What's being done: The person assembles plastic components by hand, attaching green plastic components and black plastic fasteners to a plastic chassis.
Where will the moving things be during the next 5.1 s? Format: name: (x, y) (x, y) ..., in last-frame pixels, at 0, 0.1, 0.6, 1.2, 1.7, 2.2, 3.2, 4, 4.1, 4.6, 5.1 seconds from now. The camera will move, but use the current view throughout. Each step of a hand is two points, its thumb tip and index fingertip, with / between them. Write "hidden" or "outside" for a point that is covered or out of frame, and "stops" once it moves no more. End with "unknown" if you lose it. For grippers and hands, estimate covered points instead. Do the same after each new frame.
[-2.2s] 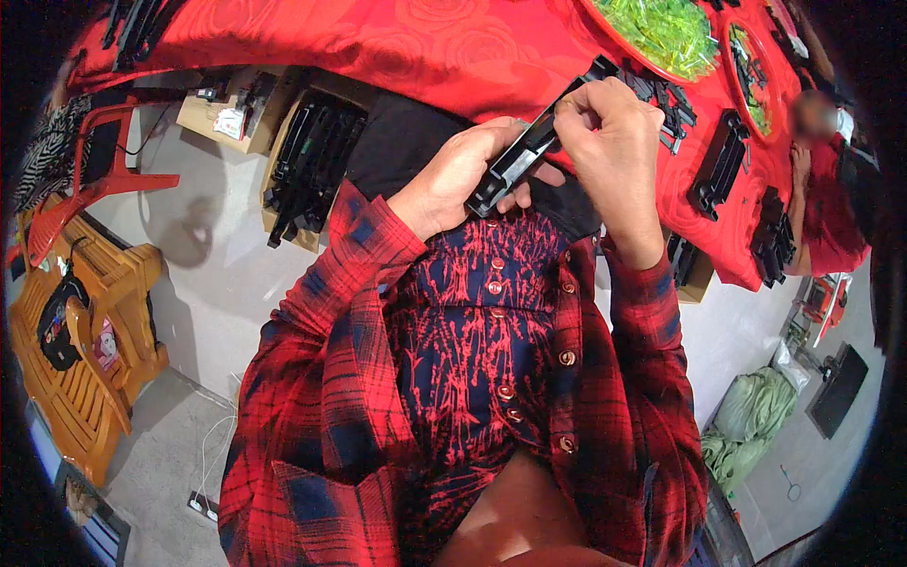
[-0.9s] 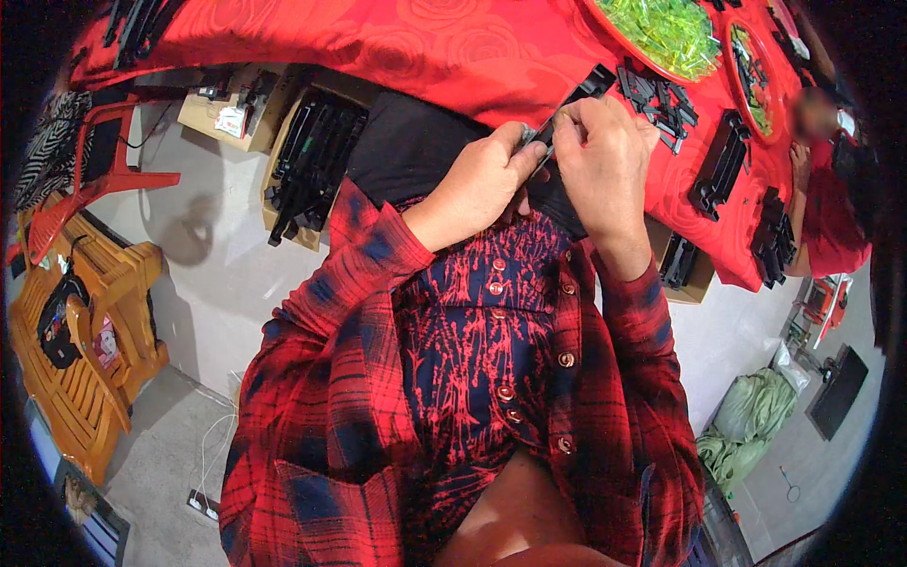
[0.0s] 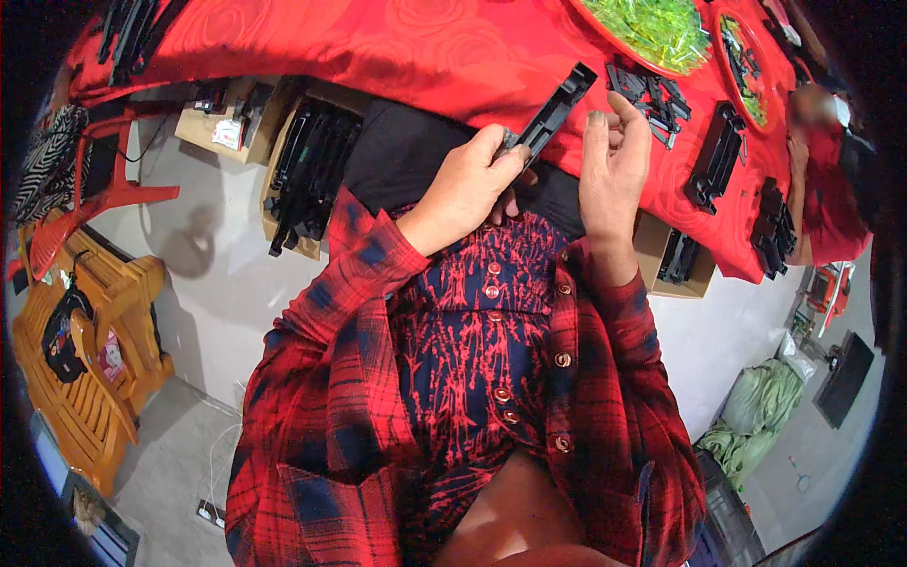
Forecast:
long black plastic chassis: (530, 140) (534, 141) (539, 140) (539, 137) (533, 138) (535, 142) (534, 152) (535, 116) (535, 99) (500, 85) (507, 105)
left hand: (526, 152)/(519, 162) (527, 154)/(520, 164) (534, 153)/(535, 159) (538, 143)/(543, 161) (535, 143)/(535, 166) (530, 150)/(538, 161) (531, 155)/(521, 179) (431, 43)/(398, 12) (421, 74)/(376, 48) (494, 90)/(505, 72) (499, 110)/(497, 106)
right hand: (591, 114)/(615, 96) (585, 109)/(608, 93) (568, 113)/(601, 82) (566, 117)/(604, 82) (557, 118)/(595, 85) (562, 114)/(596, 83) (589, 137)/(586, 122) (608, 133)/(605, 124) (611, 130)/(610, 121) (511, 176)/(554, 145) (553, 157)/(543, 139)

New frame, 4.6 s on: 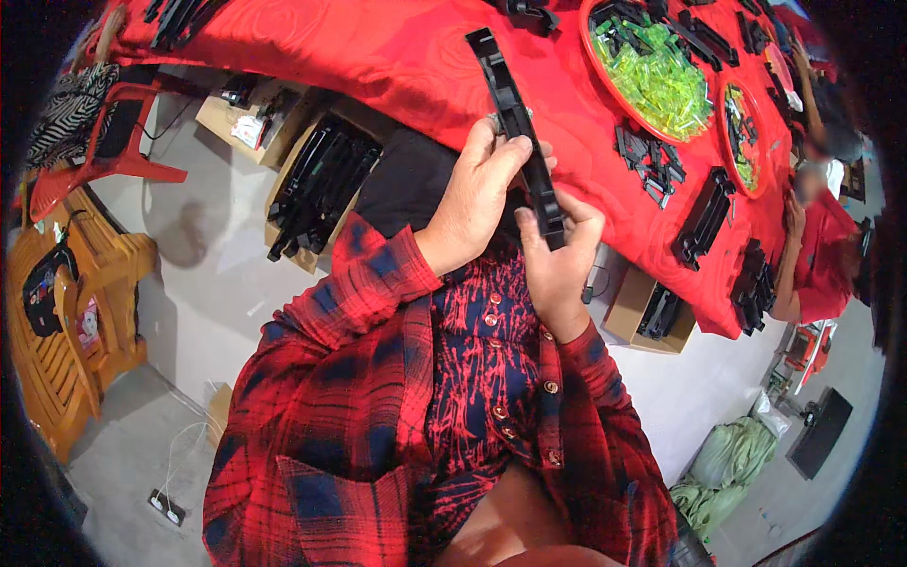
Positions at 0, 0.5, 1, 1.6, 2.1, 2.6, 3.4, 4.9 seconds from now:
long black plastic chassis: (522, 133) (524, 153) (544, 181) (549, 190) (546, 198) (542, 202) (562, 170) (539, 193)
left hand: (518, 138)/(529, 123) (517, 156)/(515, 152) (541, 190)/(528, 193) (549, 194)/(540, 209) (554, 202)/(532, 213) (537, 215)/(549, 212) (470, 105)/(521, 134) (547, 192)/(552, 204)
right hand: (517, 218)/(560, 194) (558, 205)/(552, 187) (606, 137)/(595, 113) (606, 158)/(613, 133) (601, 182)/(616, 154) (623, 164)/(619, 145) (651, 179)/(644, 164) (556, 160)/(602, 131)

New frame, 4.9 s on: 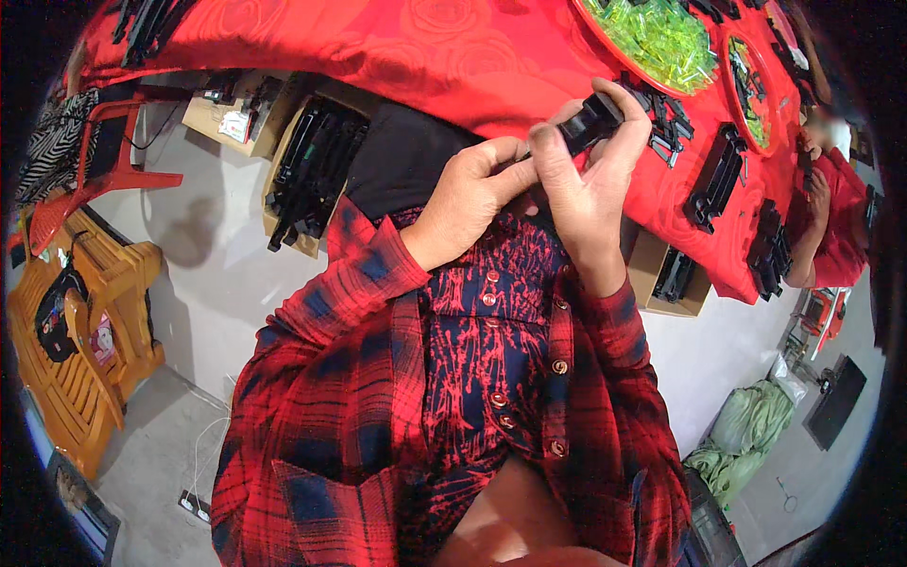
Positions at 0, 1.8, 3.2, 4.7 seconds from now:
long black plastic chassis: (530, 159) (500, 81) (517, 83) (519, 87)
left hand: (539, 157)/(547, 169) (510, 87)/(501, 87) (510, 83)/(495, 66) (516, 87)/(500, 67)
right hand: (544, 121)/(595, 86) (598, 49)/(591, 42) (550, 77)/(552, 60) (552, 75)/(558, 64)

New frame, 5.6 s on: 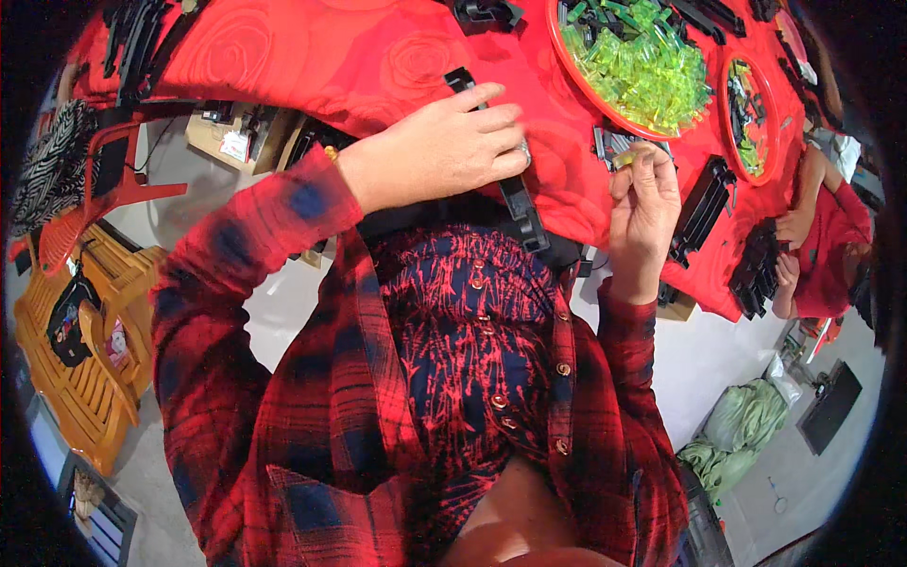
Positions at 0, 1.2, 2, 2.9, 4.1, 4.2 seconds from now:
long black plastic chassis: (500, 162) (493, 131) (492, 132) (494, 130) (518, 176) (514, 182)
small translucent green plastic piece: (625, 157) (528, 131) (528, 131) (528, 127) hidden hidden
left hand: (493, 164)/(514, 154) (479, 150)/(473, 120) (479, 148)/(472, 122) (482, 146)/(474, 118) (502, 201)/(517, 181) (503, 201)/(517, 184)
right hand: (649, 159)/(637, 147) (527, 138)/(535, 126) (524, 138)/(532, 124) (530, 131)/(534, 121) (589, 98)/(579, 92) (581, 98)/(571, 92)

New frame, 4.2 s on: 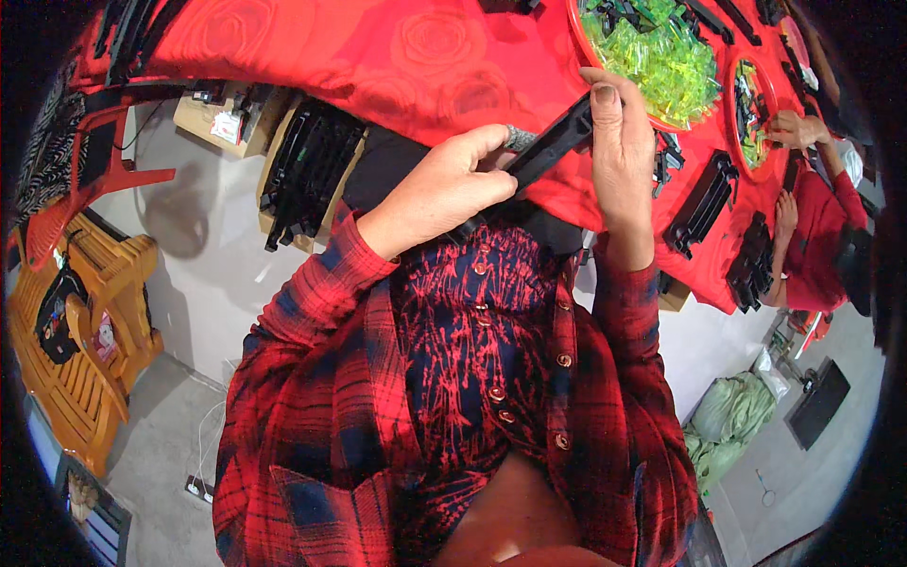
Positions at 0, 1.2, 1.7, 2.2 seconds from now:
left hand: (517, 184)/(529, 168) (525, 149)/(533, 168) (503, 129)/(538, 164) (496, 122)/(533, 150)
right hand: (601, 84)/(587, 78) (600, 84)/(585, 86) (598, 91)/(576, 88) (587, 136)/(578, 115)

